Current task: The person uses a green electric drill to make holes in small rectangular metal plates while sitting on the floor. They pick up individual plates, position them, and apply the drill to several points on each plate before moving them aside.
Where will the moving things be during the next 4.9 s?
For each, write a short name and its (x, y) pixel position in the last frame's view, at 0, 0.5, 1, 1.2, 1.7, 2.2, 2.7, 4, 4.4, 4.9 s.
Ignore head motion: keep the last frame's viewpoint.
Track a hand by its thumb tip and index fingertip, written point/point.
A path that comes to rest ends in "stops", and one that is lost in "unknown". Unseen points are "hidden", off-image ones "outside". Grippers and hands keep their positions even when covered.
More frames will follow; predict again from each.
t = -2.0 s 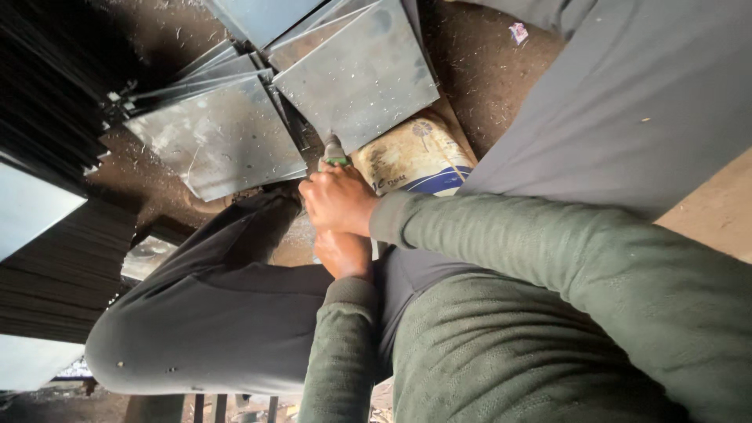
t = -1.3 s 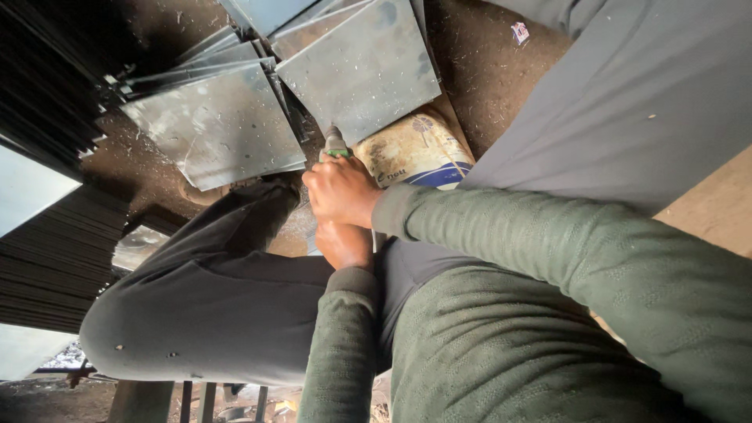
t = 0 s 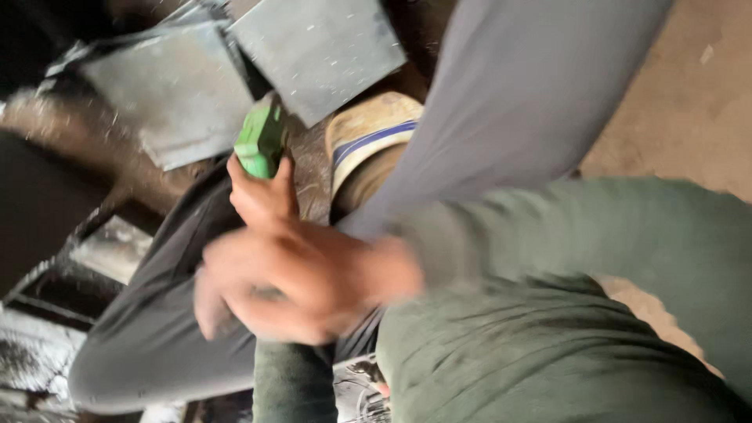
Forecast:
green electric drill: (262, 137) (249, 130) (236, 123) (231, 120) (235, 100) (238, 102) (240, 103) (236, 96) stops
left hand: (273, 146)/(242, 148) (249, 105)/(218, 120) unknown
right hand: (241, 289)/(244, 299) (348, 391)/(347, 422) (283, 363)/(280, 396) (252, 238)/(250, 258) (298, 208)/(302, 200) (304, 208)/(305, 197) (301, 211)/(300, 200) (304, 215)/(301, 205) stops

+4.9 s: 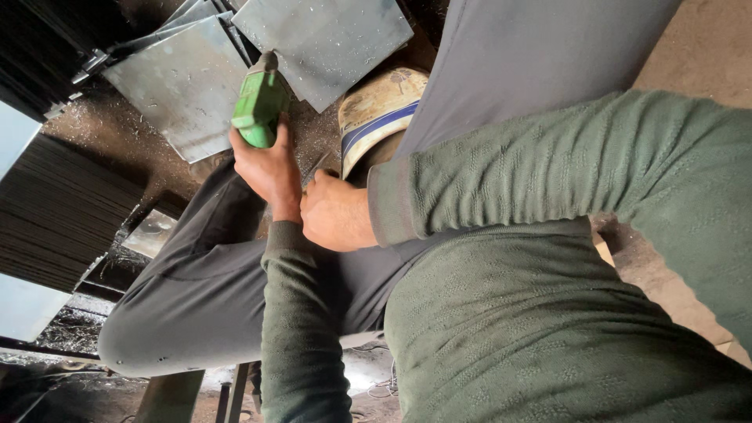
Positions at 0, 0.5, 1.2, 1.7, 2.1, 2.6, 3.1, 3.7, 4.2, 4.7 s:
green electric drill: (261, 103) (285, 68) (306, 65) (304, 65) (305, 65) (304, 63) (299, 58) (295, 59) (257, 128) (371, 140)
left hand: (282, 119)/(246, 119) (297, 118)/(258, 115) (314, 121)/(302, 127) (312, 122)/(302, 126) (314, 116)/(296, 112) (310, 116)/(294, 117) (310, 113)/(292, 113) (300, 113)/(274, 108) (308, 154)/(236, 138) (327, 140)/(304, 132)
right hand: (333, 230)/(331, 218) (224, 98)/(223, 81) (251, 84)/(251, 81) (265, 101)/(247, 84) (270, 96)/(247, 78) (265, 94)/(240, 70) (262, 92)/(238, 70) (239, 97)/(239, 94) (268, 94)/(262, 89) (364, 145)/(352, 125)

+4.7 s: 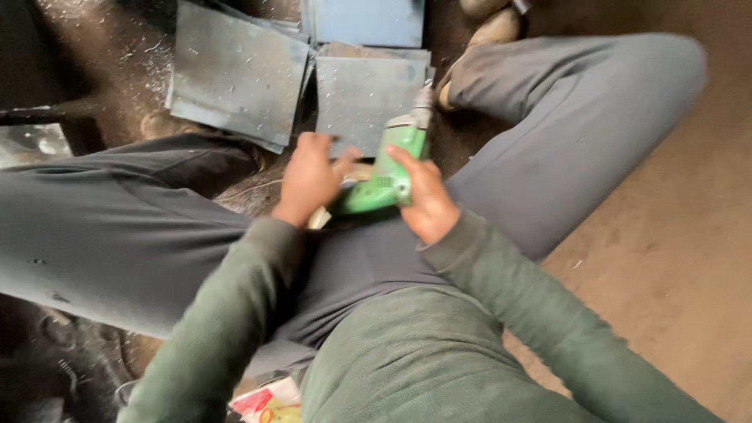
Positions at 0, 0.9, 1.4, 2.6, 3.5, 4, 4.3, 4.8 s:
green electric drill: (394, 167) (360, 167) (376, 140) (364, 111) (326, 174) (332, 168) stops
gray rectangular metal plate: (367, 103) (367, 103) (353, 70) (418, 11) (332, 81) (217, 56) (211, 83) (171, 118)
left hand: (352, 155)/(335, 142) (327, 79)/(324, 58) (368, 56)/(379, 41) (384, 64)/(388, 58) (246, 100)/(249, 87) (169, 97)/(169, 77) (174, 115)/(174, 100) (172, 128)/(161, 97)
right hand: (389, 166)/(385, 150) (350, 152)/(353, 147) (366, 137)/(373, 119) (352, 125)/(363, 87) (318, 194)/(318, 143) (323, 173)/(322, 145) stops

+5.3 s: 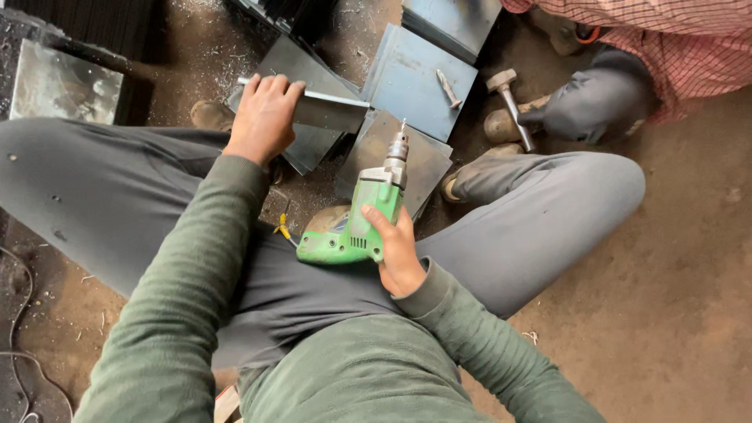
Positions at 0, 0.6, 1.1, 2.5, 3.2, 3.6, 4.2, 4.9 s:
green electric drill: (371, 215) (368, 215) (368, 219) (360, 212) (350, 216) (354, 212) (357, 205) (366, 198)
gray rectangular metal plate: (308, 106) (297, 120) (163, 61) (256, 316) (255, 304) (256, 308) (249, 304) (239, 305)
left hand: (288, 110)/(300, 89) (296, 112)/(299, 115) (146, 57)/(142, 53) (287, 346)/(299, 334) (270, 341)/(292, 319) (270, 345)/(290, 326) (262, 357)/(283, 348) (190, 331)/(208, 338)
right hand: (367, 209)/(368, 194) (371, 214)/(367, 196) (366, 209)/(365, 195) (356, 206)/(352, 200) (342, 206)/(341, 200) (346, 202)/(347, 197) (345, 197)/(352, 190) (352, 190)/(361, 188)

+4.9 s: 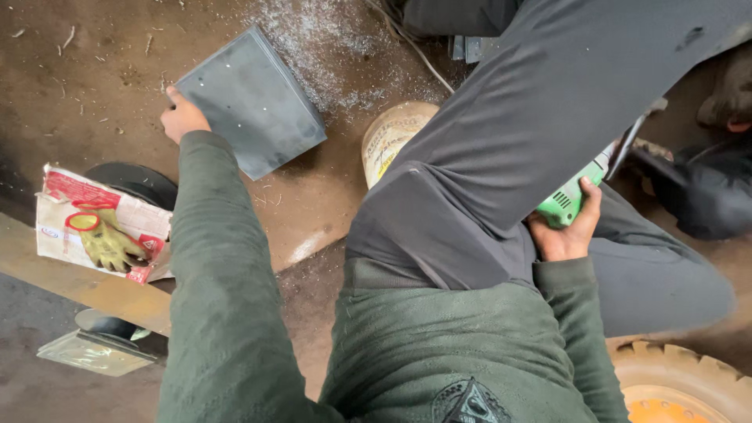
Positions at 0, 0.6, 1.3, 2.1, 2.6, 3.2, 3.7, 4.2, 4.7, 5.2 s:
green electric drill: (573, 192) (571, 191) (567, 182) (570, 185) (565, 180) (567, 176) (566, 178) (577, 182) (576, 178) (570, 186)
gray rectangular metal plate: (247, 103) (253, 104) (258, 104) (247, 95) (247, 95) (247, 95) (252, 89) (273, 93) (295, 87) (295, 87)
left hand: (171, 85)/(180, 106) (176, 77)/(169, 96) (215, 66)/(193, 69) (286, 63)/(264, 12) (325, 134)/(321, 119) (217, 155)/(244, 156) (219, 150)/(243, 151) (211, 123)/(236, 141) (223, 148)/(248, 158) (349, 136)/(341, 120)
right hand: (586, 182)/(562, 169) (584, 182)/(563, 165) (583, 177)/(566, 161) (585, 177)/(566, 161) (583, 176)/(562, 159) (586, 172)/(566, 156) (583, 174)/(563, 158) (592, 173)/(570, 157) (593, 170)/(570, 155) (590, 180)/(569, 163)

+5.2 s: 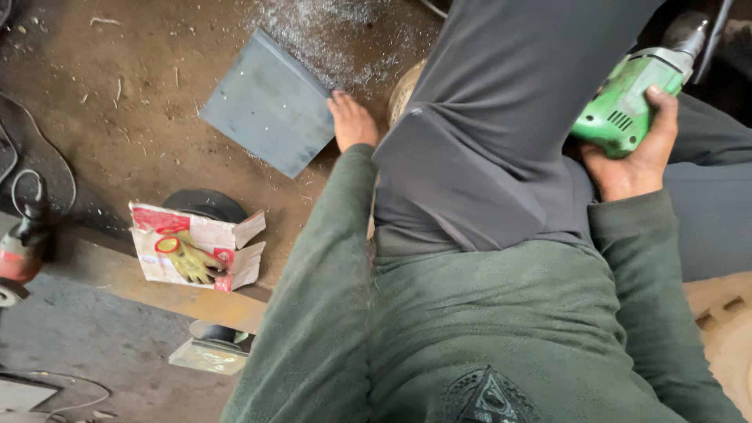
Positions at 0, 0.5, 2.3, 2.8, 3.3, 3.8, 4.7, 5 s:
green electric drill: (630, 103) (633, 110) (632, 102) (607, 128) (639, 117) (562, 112) (552, 113) (551, 109)
left hand: (365, 116)/(354, 101) (347, 123)/(341, 107) (554, 71)/(577, 29) outside (623, 161)/(659, 85) (558, 152)/(546, 125) (545, 153)/(533, 123) (543, 152)/(532, 121)
right hand: (656, 88)/(625, 72) (660, 97)/(632, 78) (656, 85)/(627, 67) (644, 115)/(614, 98) (649, 107)/(622, 96) (573, 103)/(550, 106) (565, 102)/(542, 106) (565, 102)/(543, 106)

